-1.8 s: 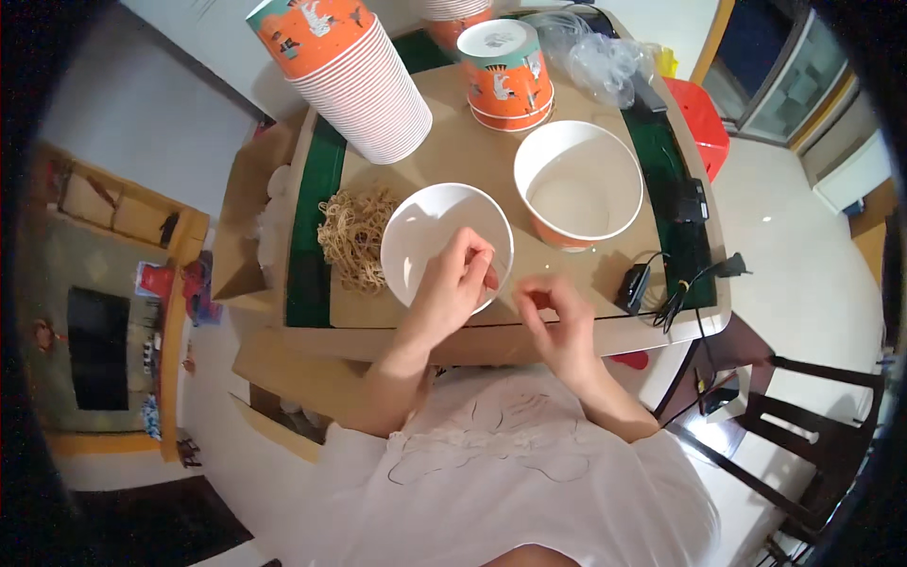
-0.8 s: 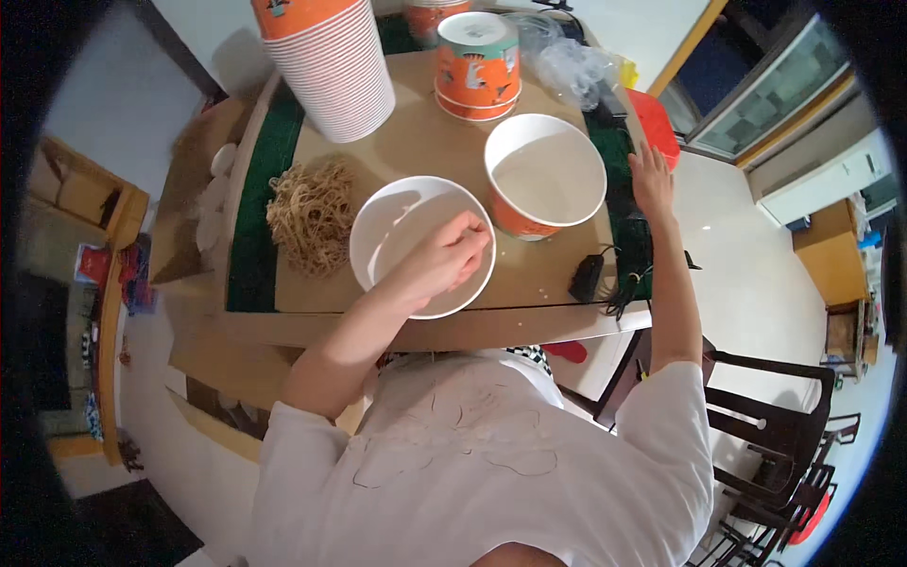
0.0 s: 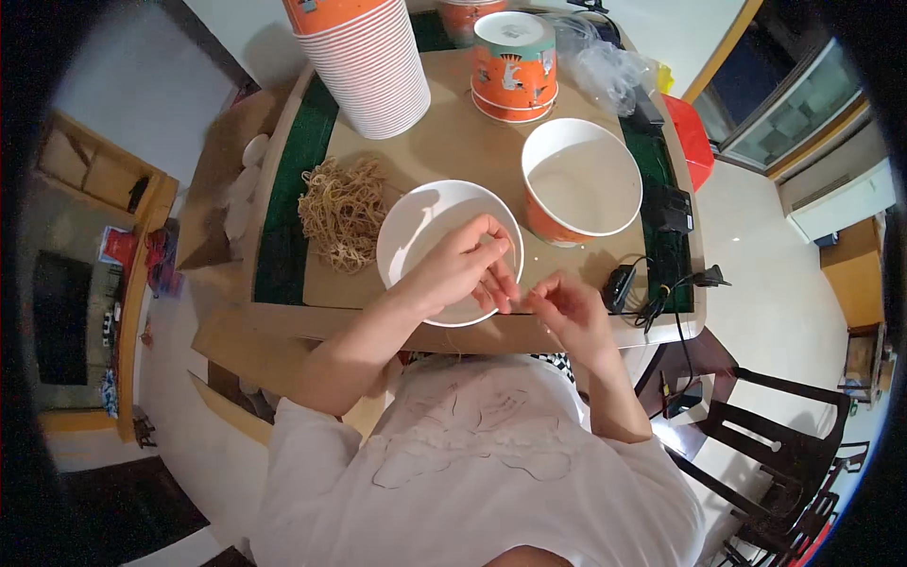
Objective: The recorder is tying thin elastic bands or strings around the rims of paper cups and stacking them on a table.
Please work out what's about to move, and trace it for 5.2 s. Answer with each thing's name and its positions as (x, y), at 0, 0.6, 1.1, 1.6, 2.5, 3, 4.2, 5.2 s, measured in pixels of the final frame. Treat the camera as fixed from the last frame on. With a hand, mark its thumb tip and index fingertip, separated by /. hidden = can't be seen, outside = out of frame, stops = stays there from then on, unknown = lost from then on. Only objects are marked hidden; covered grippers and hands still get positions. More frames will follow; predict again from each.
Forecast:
orange paper bucket with white inside: (449, 251) (467, 249) (463, 249) (458, 214) stops
piece of tan twine: (516, 302) (515, 273) (506, 264) (509, 262) (496, 249) (490, 253) (487, 247) (488, 241)
left hand: (504, 240)/(507, 252) (508, 260)/(517, 262) (505, 263)/(504, 258) (495, 277)/(507, 271) (491, 263)/(486, 256) (492, 257)/(488, 250) (483, 247)/(487, 239) (478, 237)/(480, 228)
right hand: (529, 304)/(529, 296) (531, 245)/(530, 233) (516, 264)/(520, 256) (518, 244)/(518, 240) (506, 252)/(503, 246) (503, 256)/(506, 250) (498, 254)/(504, 252) (494, 251)/(499, 248)

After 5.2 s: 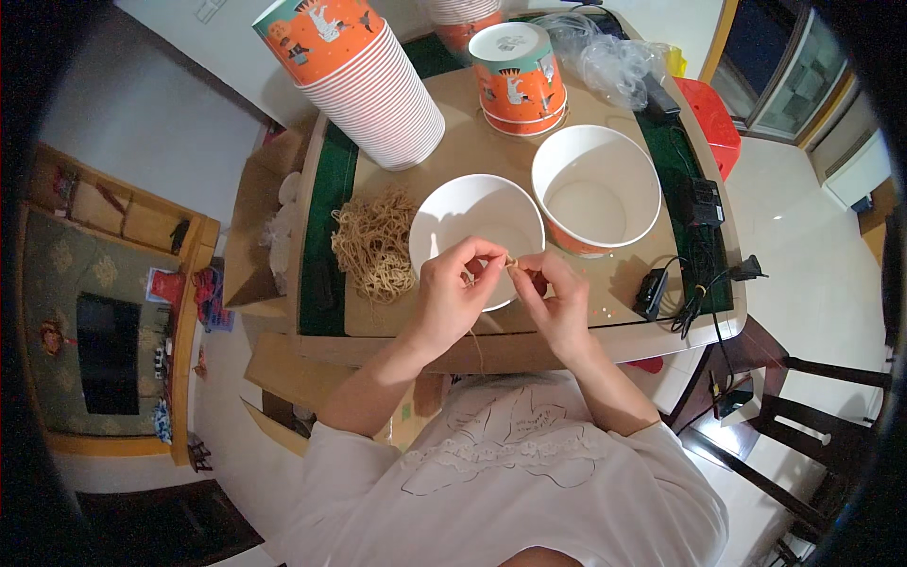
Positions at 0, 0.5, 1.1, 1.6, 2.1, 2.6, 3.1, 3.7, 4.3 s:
orange paper bucket with white inside: (476, 238) (476, 238) (476, 238) (476, 238) (476, 238) (476, 238) (472, 237) (470, 258) (445, 265)
piece of tan twine: (509, 264) (511, 267) (506, 263) (509, 266) (515, 265) (522, 281) (521, 288) (469, 305) (457, 291)
left hand: (498, 261)/(499, 251) (502, 271)/(503, 258) (496, 267)/(491, 255) (502, 266)/(498, 257) (499, 261)/(498, 258) (512, 284)/(507, 284) (499, 304)/(497, 306) (421, 304)/(422, 301) (404, 352)/(401, 350)
right hand: (516, 273)/(520, 269) (514, 277)/(518, 268) (516, 275)/(519, 268) (517, 278)/(519, 272) (524, 275)/(526, 265) (533, 286)/(533, 278) (543, 282)/(539, 273) (538, 323)/(524, 313) (494, 230)/(496, 224)

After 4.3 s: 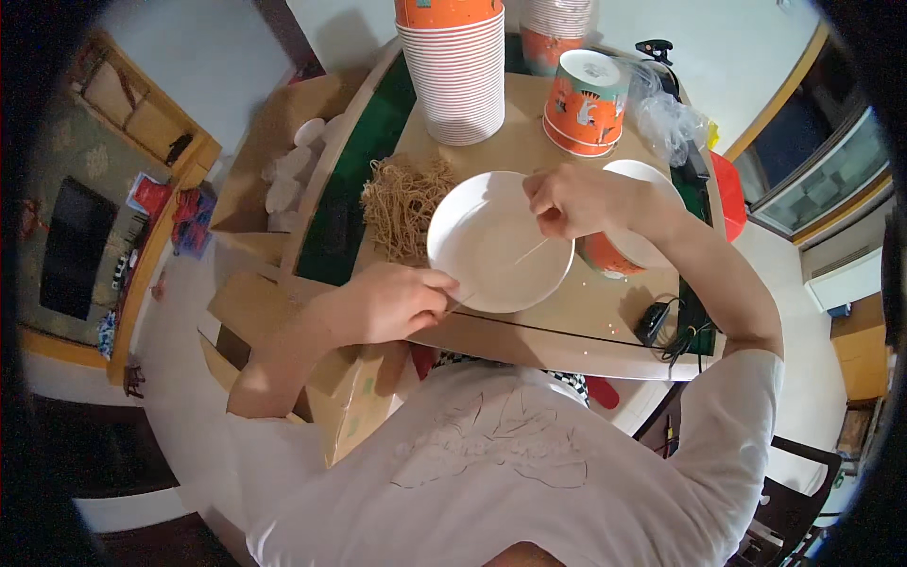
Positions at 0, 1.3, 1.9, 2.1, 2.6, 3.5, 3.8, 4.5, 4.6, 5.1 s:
orange paper bucket with white inside: (500, 241) (531, 208) (531, 208) (531, 208) (531, 208) (537, 213) (543, 209) (544, 208) (545, 209) (551, 210)
piece of tan twine: (503, 268) (505, 238) (483, 267) (496, 268) (502, 247) (537, 259) (547, 265) (540, 270) (541, 271) (555, 261)
left hand: (432, 315)/(429, 311) (491, 243)/(509, 246) (472, 277)/(481, 277) (476, 277)/(478, 257) (533, 288)/(538, 275) (537, 265)/(545, 253) (543, 268)/(548, 253) (543, 263)/(549, 250) (544, 263)/(551, 250) (554, 264)/(566, 242)
right hand: (550, 224)/(553, 219) (520, 288)/(499, 283) (608, 276)/(590, 270) (581, 285)/(566, 288) (544, 299)/(543, 296) (547, 293)/(553, 287) (562, 279)/(565, 273) (559, 273)/(564, 270) (561, 269)/(565, 269) (565, 263)/(566, 262)

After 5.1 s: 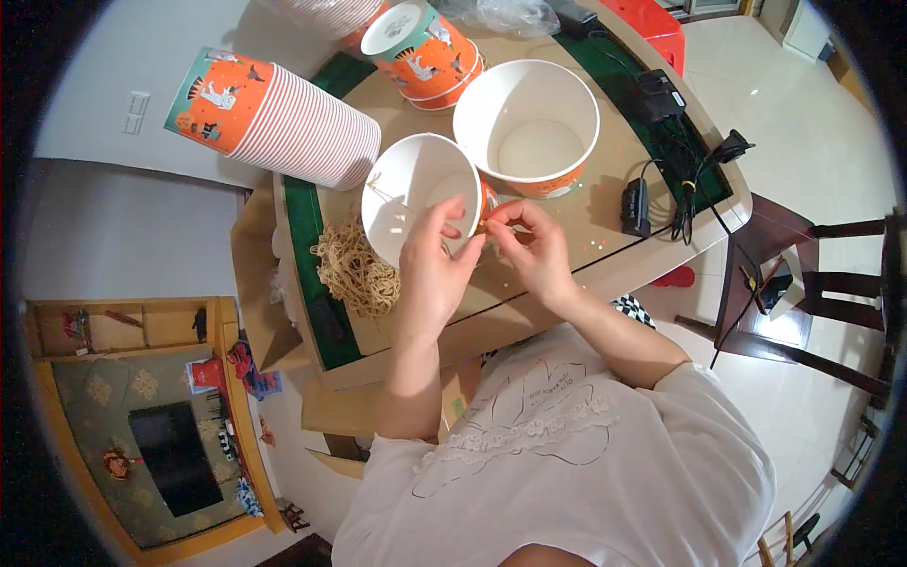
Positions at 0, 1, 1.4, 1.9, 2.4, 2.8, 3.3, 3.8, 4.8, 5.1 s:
orange paper bucket with white inside: (425, 200) (422, 206) (421, 206) (420, 206) (420, 209) (413, 226) (413, 216) (415, 226) (413, 236) (412, 234)
piece of tan twine: (479, 232) (492, 249) (483, 243) (468, 269) (471, 277) (471, 239) (477, 218) (482, 227) (481, 236) (477, 227)
left hand: (478, 238)/(473, 208) (478, 241)/(468, 247) (478, 247)/(473, 245) (459, 234)/(467, 220) (463, 227)/(462, 226) (444, 212)/(442, 209) (471, 266)/(440, 214) (475, 248)/(452, 215) (463, 245)/(473, 242) (476, 247)/(473, 239)
right hand: (491, 226)/(494, 223) (488, 254)/(488, 248) (492, 248)/(494, 245) (483, 238)/(489, 235) (484, 237)/(485, 232) (464, 219)/(465, 205) (473, 216)/(477, 214) (476, 218)/(473, 214) (487, 220)/(486, 216) (483, 215)/(486, 213)

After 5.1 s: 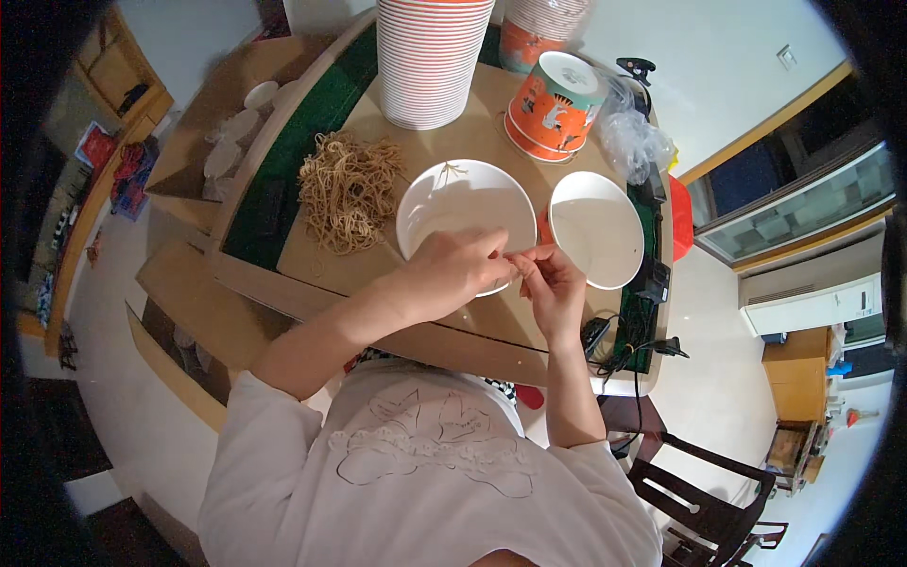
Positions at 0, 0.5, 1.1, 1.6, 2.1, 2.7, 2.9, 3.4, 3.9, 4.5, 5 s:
orange paper bucket with white inside: (466, 224) (457, 221) (447, 219) (448, 223) (448, 224) (454, 233) (452, 230) (451, 230) (437, 232) (498, 225) (517, 191)
piece of tan twine: (507, 264) (501, 261) (496, 262) (497, 258) (493, 247) (492, 249) (492, 248) (502, 250) (511, 249) (457, 126) (440, 271)
left hand: (496, 277)/(500, 270) (501, 257)/(501, 265) (492, 259)/(491, 257) (495, 254)/(496, 256) (491, 239)/(486, 237) (490, 240)/(487, 237) (488, 244)/(482, 238) (492, 249)/(483, 244) (528, 243)/(522, 247) (446, 125)/(449, 105) (448, 130)/(445, 134)
right hand: (517, 259)/(518, 259) (508, 265)/(507, 259) (507, 263)/(505, 251) (508, 258)/(508, 253) (498, 260)/(505, 251) (498, 253)/(500, 248) (496, 255)/(499, 251) (511, 262)/(518, 256) (503, 282)/(525, 251) (585, 209)/(582, 194) (605, 144)/(599, 131)

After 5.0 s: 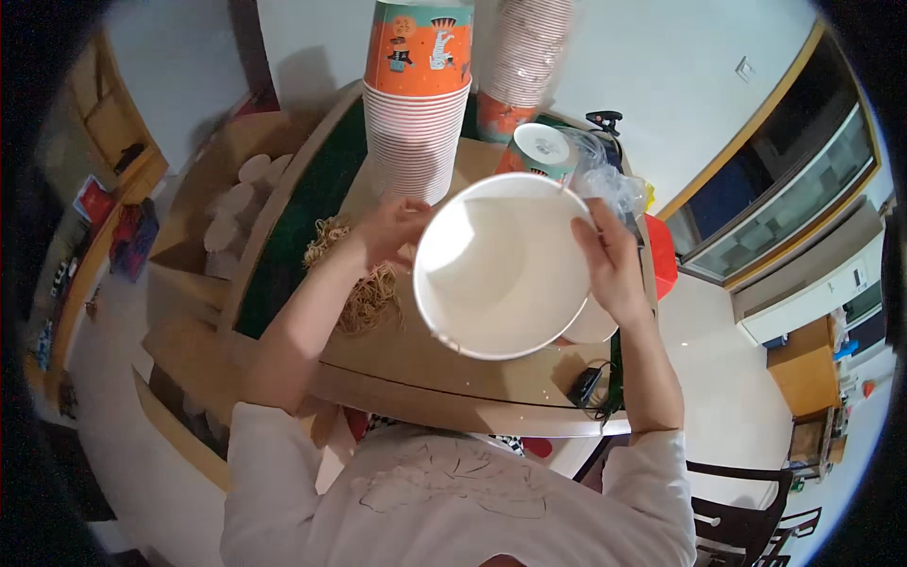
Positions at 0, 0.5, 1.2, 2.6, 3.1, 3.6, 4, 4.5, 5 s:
orange paper bucket with white inside: (506, 265) (523, 165) (561, 111) (539, 172) stops
orange paper bucket with white inside: (594, 323) (594, 323) (594, 323) (570, 303) (520, 293) stops
piece of tan twine: (442, 340) (509, 235) (540, 160) (526, 221) stops
piece of tan twine: hidden hidden hidden hidden (376, 304) (384, 226) (366, 192) (489, 368) (540, 345)
left hand: (440, 216)/(436, 216) (458, 170)/(459, 158) (515, 130)/(515, 128) (499, 205)/(509, 172) (379, 306)/(377, 306) (409, 179)/(410, 181) (365, 27)/outside (469, 364)/(475, 358) (524, 321)/(523, 345)
right hand: (578, 221)/(573, 208) (612, 185)/(622, 163) (585, 175)/(579, 165) (608, 277)/(608, 261) (571, 267)/(570, 256) (617, 303)/(614, 293) (606, 332)/(609, 313) (478, 374)/(484, 349) (548, 351)/(551, 347)

